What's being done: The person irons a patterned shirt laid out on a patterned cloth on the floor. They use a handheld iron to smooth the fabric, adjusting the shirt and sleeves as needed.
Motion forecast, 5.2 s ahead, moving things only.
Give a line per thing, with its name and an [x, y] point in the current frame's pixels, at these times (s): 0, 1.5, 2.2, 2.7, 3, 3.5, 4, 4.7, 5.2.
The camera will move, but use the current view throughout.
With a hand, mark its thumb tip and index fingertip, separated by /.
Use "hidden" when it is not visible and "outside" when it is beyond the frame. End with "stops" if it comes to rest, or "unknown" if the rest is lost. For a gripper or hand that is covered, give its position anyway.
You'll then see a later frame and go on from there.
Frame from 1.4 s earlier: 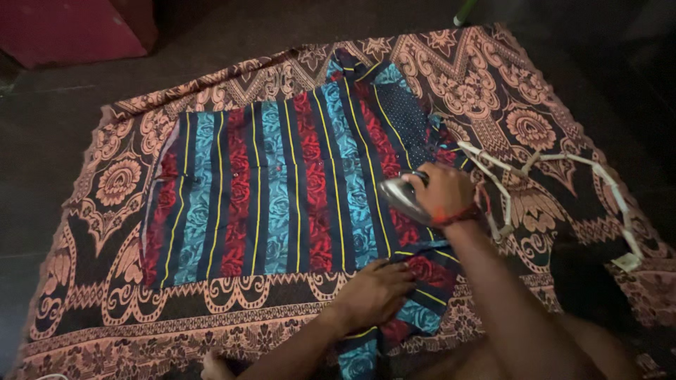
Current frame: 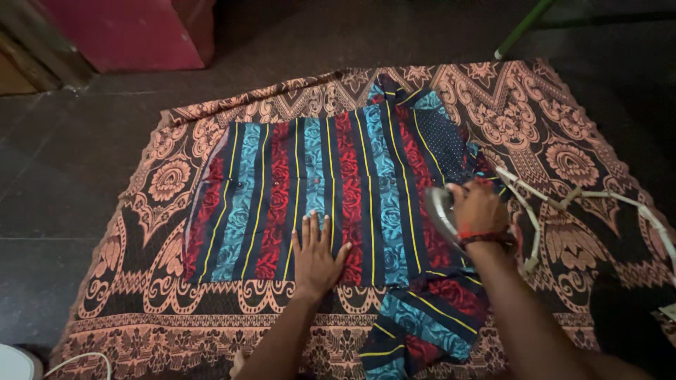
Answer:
metal clothes iron with black handle: [448, 213] [389, 222] [361, 210] [334, 222] [328, 234] [335, 230] [336, 240] [439, 213] [460, 223]
left hand: [349, 243]/[324, 215] [275, 255]/[243, 217] [274, 261]/[242, 219] [275, 260]/[245, 220] [275, 260]/[244, 220] [274, 260]/[248, 220] [285, 261]/[270, 219] [281, 270]/[267, 222] [242, 253]/[205, 226]
right hand: [450, 186]/[467, 192] [382, 201]/[394, 196] [361, 185]/[380, 185] [331, 204]/[347, 198] [323, 219]/[333, 211] [333, 209]/[347, 207] [332, 221]/[347, 222] [438, 180]/[461, 187] [391, 272]/[389, 256]

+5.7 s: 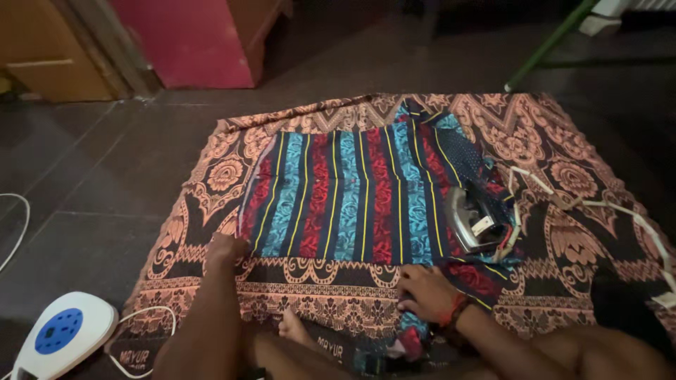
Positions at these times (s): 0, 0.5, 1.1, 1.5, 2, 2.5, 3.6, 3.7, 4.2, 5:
metal clothes iron with black handle: [474, 220] [474, 220] [474, 220] [474, 220] [459, 218] [433, 208] [382, 227] [398, 220] [411, 227] [405, 217]
left hand: [248, 247]/[226, 244] [242, 260]/[241, 258] [236, 254]/[231, 259] [233, 265]/[222, 266] [272, 252]/[261, 232] [299, 250]/[276, 214] [296, 248]/[275, 214] [296, 248]/[275, 215] [291, 250]/[275, 217] [290, 243]/[276, 214]
right hand: [402, 310]/[402, 296] [412, 275]/[426, 278] [458, 298]/[458, 286] [467, 307]/[463, 300] [457, 203]/[474, 190] [436, 207]/[434, 189] [386, 212]/[385, 198] [400, 206]/[404, 193] [416, 213]/[415, 197] [404, 200]/[412, 191]

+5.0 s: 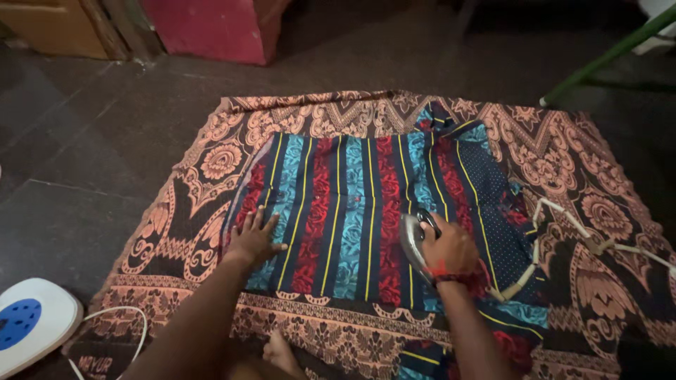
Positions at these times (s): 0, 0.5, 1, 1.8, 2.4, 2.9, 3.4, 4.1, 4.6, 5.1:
metal clothes iron with black handle: [421, 243] [460, 245] [480, 253] [505, 247] [503, 254] [504, 248] [504, 256] [511, 261] [499, 266] [412, 271]
left hand: [287, 246]/[277, 211] [285, 247]/[274, 213] [327, 287]/[329, 239] [316, 289]/[321, 241] [445, 250]/[438, 232] [451, 244]/[449, 218] [445, 239]/[445, 214] [433, 238]/[428, 214] [271, 295]/[274, 283] [275, 246]/[264, 222]
right hand: [424, 224]/[434, 214] [468, 228]/[475, 216] [490, 235]/[501, 221] [512, 232]/[527, 217] [509, 239]/[519, 221] [511, 237]/[517, 218] [503, 239]/[503, 223] [506, 243]/[516, 229] [498, 252]/[505, 240] [414, 253]/[417, 239]

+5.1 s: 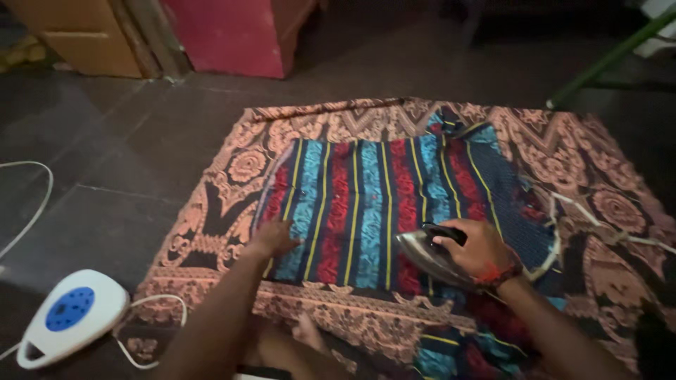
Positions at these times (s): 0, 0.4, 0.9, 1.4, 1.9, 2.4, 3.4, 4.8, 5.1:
metal clothes iron with black handle: [435, 254] [377, 237] [372, 245] [352, 240] [328, 232] [301, 229] [290, 227] [294, 216] [284, 218]
navy, red and turquoise striped floral shirt: [390, 212] [390, 212] [390, 212] [390, 212] [390, 212] [390, 203] [388, 200] stops
left hand: [303, 242]/[292, 220] [297, 244]/[288, 225] [295, 247]/[280, 218] [286, 248]/[279, 218] [273, 225]/[254, 218] [267, 229]/[251, 216] [266, 214]/[268, 207] [271, 198]/[264, 201] [261, 198]/[257, 201]
right hand: [436, 239]/[438, 227] [375, 223]/[379, 212] [369, 234]/[375, 225] [344, 228]/[352, 219] [318, 221]/[326, 214] [295, 217]/[301, 209] [287, 211]/[294, 200] [292, 201]/[302, 193] [279, 203]/[288, 193]

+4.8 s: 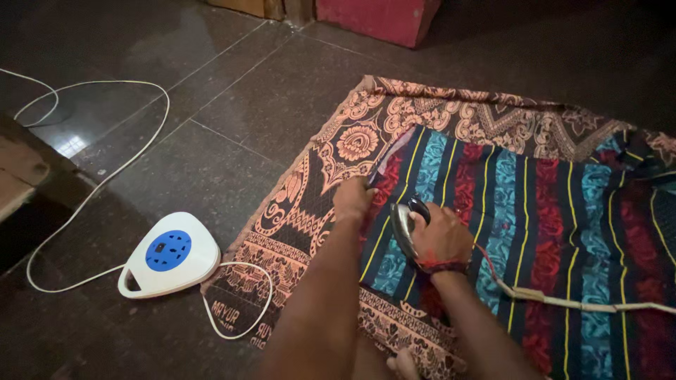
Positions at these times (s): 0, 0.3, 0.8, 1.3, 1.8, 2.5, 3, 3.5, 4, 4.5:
metal clothes iron with black handle: [411, 230] [399, 229] [397, 207] [401, 219] [399, 245] [396, 270] [423, 277] [530, 292] [520, 290] [525, 279]
left hand: [378, 192]/[368, 192] [366, 188]/[361, 190] [357, 191]/[358, 190] [367, 255]/[353, 268] [349, 264]/[352, 270] [345, 263]/[345, 266] [338, 266]/[337, 272] [344, 250]/[331, 243] [461, 255]/[450, 213] [449, 249]/[446, 212]
right hand: [414, 213]/[427, 206] [399, 211]/[410, 201] [395, 188]/[405, 182] [395, 197]/[400, 187] [397, 230]/[395, 216] [394, 256]/[389, 241] [419, 258]/[419, 242] [536, 269]/[543, 258] [534, 273]/[544, 258] [540, 264]/[545, 250]

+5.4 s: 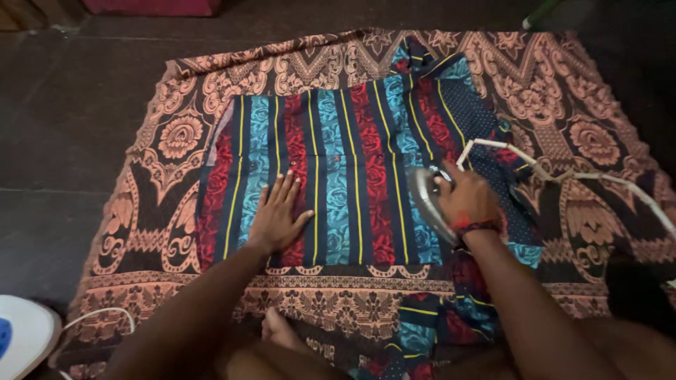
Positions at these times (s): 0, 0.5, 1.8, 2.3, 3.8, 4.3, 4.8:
metal clothes iron with black handle: [433, 202] [511, 208] [480, 200] [478, 190] [511, 215] [460, 212] [482, 200]
left hand: [312, 212]/[295, 178] [308, 215]/[294, 180] [432, 212]/[418, 185] [430, 211]/[417, 185] [413, 243]/[406, 225] [369, 206]/[353, 184] [375, 212]/[356, 188]
right hand: [442, 181]/[447, 164] [517, 186]/[529, 170] [483, 172]/[497, 164] [479, 168]/[490, 158] [512, 198]/[521, 187] [460, 197]/[463, 182] [480, 181]/[487, 164]

